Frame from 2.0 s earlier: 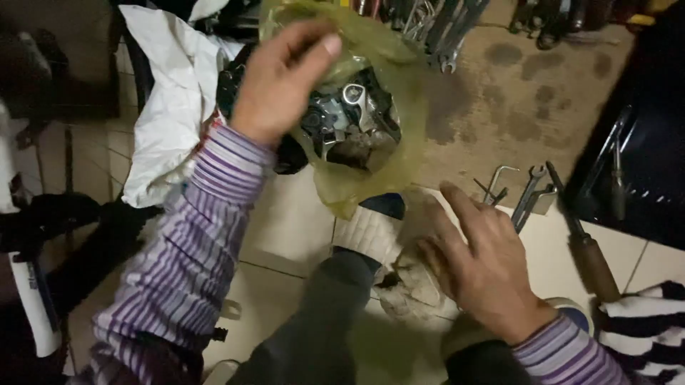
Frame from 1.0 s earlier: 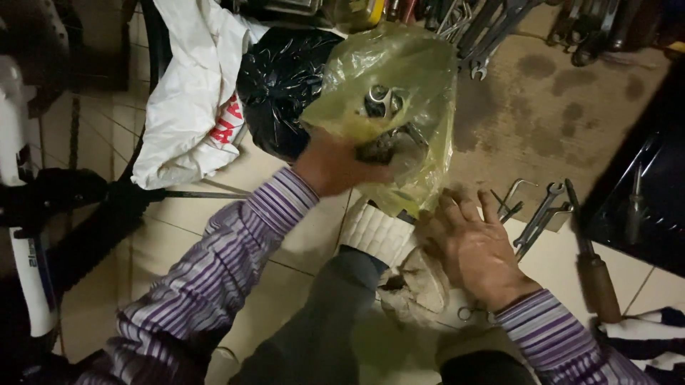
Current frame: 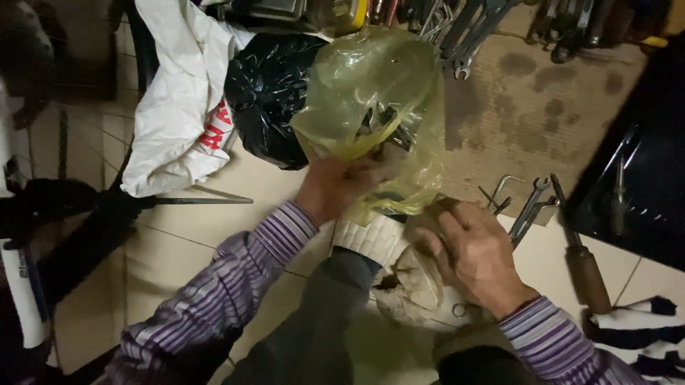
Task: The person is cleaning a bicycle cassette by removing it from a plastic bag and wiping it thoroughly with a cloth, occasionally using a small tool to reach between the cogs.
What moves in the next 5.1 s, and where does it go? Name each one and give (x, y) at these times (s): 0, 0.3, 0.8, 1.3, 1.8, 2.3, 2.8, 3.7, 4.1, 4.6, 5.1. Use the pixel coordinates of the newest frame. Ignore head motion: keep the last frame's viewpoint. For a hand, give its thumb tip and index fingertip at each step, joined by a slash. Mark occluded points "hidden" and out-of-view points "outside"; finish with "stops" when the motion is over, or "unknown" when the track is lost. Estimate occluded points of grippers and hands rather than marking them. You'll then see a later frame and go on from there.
plastic pouch with brown contents: (383, 163) (381, 167) (384, 174) (392, 174) (400, 174) (404, 167) (389, 158) (409, 175) (419, 181) (450, 206) (445, 205)
small clear plastic bag: (423, 230) hidden hidden hidden hidden hidden hidden (465, 211) (468, 220) (472, 231) (476, 241)
left hand: (380, 176)/(377, 167) (400, 207)/(404, 197) (387, 210)/(392, 204) (406, 240)/(414, 220) (376, 198)/(371, 176) (383, 188)/(409, 162) (390, 142)/(382, 162) (406, 206)/(416, 162) (427, 209)/(423, 170) (446, 226)/(422, 202) (465, 266)/(466, 203)
right hand: (418, 232)/(436, 225) (413, 232)/(426, 222) (420, 228)/(428, 212) (412, 229)/(407, 209) (425, 220)/(413, 215) (417, 216)/(413, 217) (429, 213)/(442, 179) (431, 209)/(451, 195) (425, 208)/(440, 197) (456, 218)/(463, 200) (528, 214)/(480, 209)

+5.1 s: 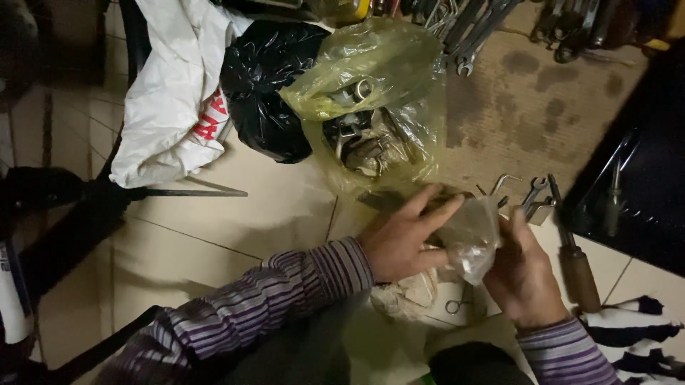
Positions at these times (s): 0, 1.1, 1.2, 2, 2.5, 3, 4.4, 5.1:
yellow plastic bag: (369, 107) (379, 121) (379, 119) (383, 115) (380, 114) (392, 106) (395, 106) (385, 102)
black bicycle cassette: hidden hidden hidden hidden hidden hidden (379, 89) (417, 169)
plastic pouch with brown contents: (441, 199) (466, 176) stops
small clear plastic bag: (471, 235) (457, 213) (455, 209) hidden hidden hidden hidden hidden
left hand: (459, 260)/(461, 196) (338, 58)/(355, 25) (340, 55)/(358, 20) (362, 84)/(387, 53) (332, 131)/(346, 98) (390, 100)/(366, 115) (373, 107)/(366, 87) (394, 180)/(393, 162)
right hand: (524, 209)/(475, 203) (453, 208)/(481, 191) (452, 204)/(470, 190) (428, 210)/(434, 200) (425, 235)/(427, 199) (448, 215)/(450, 198) (451, 223)/(459, 194) (411, 220)/(461, 153)

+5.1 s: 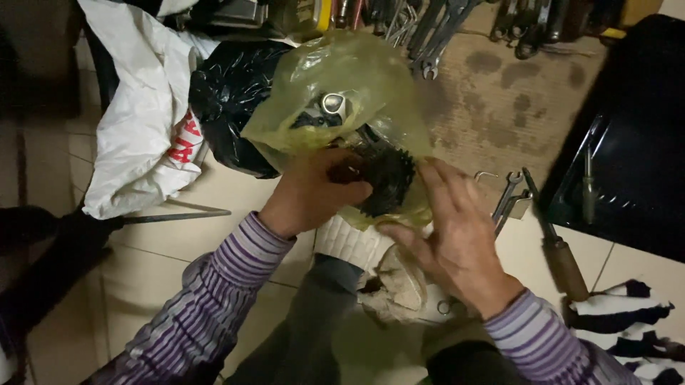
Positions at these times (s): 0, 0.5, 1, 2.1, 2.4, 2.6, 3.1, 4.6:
black bicycle cassette: (383, 179) (418, 181) (454, 170) (463, 194) (466, 200) (450, 198) (439, 198) (418, 203)
left hand: (361, 191)/(361, 173) (430, 209)/(400, 146) (405, 234)/(423, 217) (416, 193)/(436, 170) (416, 201)/(442, 188) (410, 190)/(439, 174) (420, 197)/(427, 156) (420, 208)/(433, 180)
right hand: (381, 229)/(421, 159) (395, 227)/(446, 142) (417, 201)/(487, 139) (485, 219)/(460, 168) (491, 240)/(462, 154) (473, 249)/(455, 179) (453, 255)/(456, 159) (458, 238)/(478, 153)

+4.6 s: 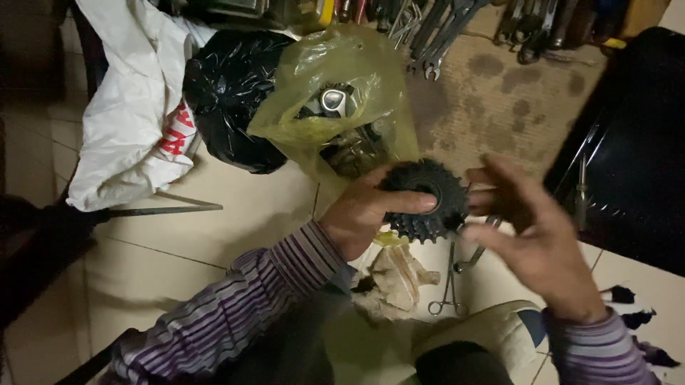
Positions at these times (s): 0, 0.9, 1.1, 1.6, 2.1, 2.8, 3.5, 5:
black bicycle cassette: (424, 200) (455, 201) (469, 197) (480, 196) (472, 196) (469, 202) (465, 203) (520, 242)
left hand: (428, 204)/(438, 177) (435, 202)/(427, 178) (444, 195)/(454, 185) (455, 204)/(460, 181) (459, 210)/(474, 186) (432, 163)/(458, 182) (432, 166)/(461, 173) (476, 244)/(467, 242)
right hand: (465, 236)/(485, 152) (471, 224)/(479, 176) (480, 225)/(503, 169) (477, 223)/(520, 160) (448, 244)/(507, 163) (447, 246)/(491, 173) (443, 252)/(487, 172) (553, 274)/(541, 241)

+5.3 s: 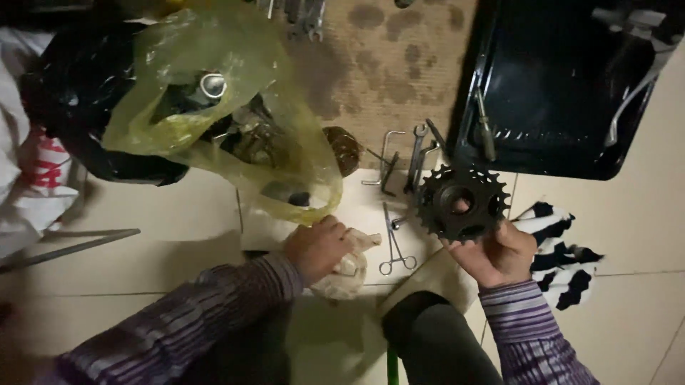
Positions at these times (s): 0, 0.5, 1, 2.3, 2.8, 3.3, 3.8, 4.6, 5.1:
black bicycle cassette: (461, 203) (442, 200) (397, 198) (387, 208) (382, 209) stops
dirty beige cloth: (345, 262) (393, 182) (374, 189) (386, 163) (381, 164) (380, 163) (373, 160) stops
left hand: (347, 258)/(340, 249) (401, 205)/(382, 181) (366, 182)/(395, 176) (363, 185)/(392, 169) (363, 179)/(393, 177) (362, 189)/(390, 178) (347, 150)/(403, 179) (353, 165)/(394, 174) (355, 164)/(399, 176)
right hand: (499, 221)/(477, 192) (442, 241)/(451, 174) (389, 244)/(406, 167) (422, 246)/(449, 157) (423, 233)/(445, 159) (395, 258)/(420, 177) (391, 251)/(416, 177) (396, 252)/(414, 170) (400, 252)/(411, 170)

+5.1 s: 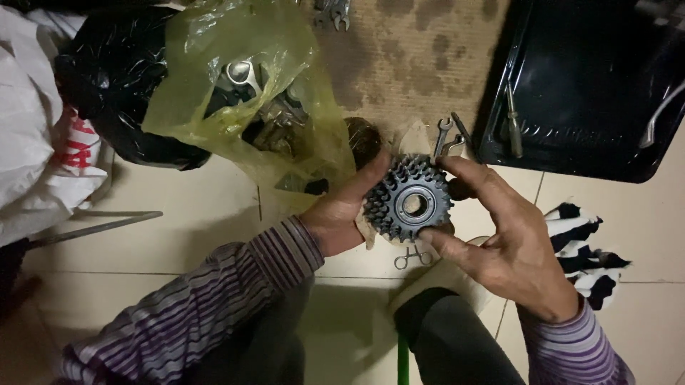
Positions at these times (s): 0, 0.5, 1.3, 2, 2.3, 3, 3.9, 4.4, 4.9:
dirty beige cloth: (405, 150) (402, 150) (399, 151) (392, 151) (393, 149) (383, 158) (385, 160) (379, 161) (374, 167)
left hand: (386, 153)/(429, 168) (385, 152)/(425, 164) (382, 150)/(424, 168) (378, 148)/(412, 153) (383, 155)/(412, 161) (389, 179)/(411, 167) (386, 193)/(407, 179) (380, 198)/(399, 195) (379, 199)/(398, 192)
right hand: (427, 246)/(445, 162) (429, 243)/(445, 155) (431, 238)/(448, 154) (418, 234)/(439, 173) (405, 235)/(440, 165) (411, 228)/(439, 173) (418, 253)/(416, 169) (404, 249)/(417, 168) (406, 234)/(434, 176)

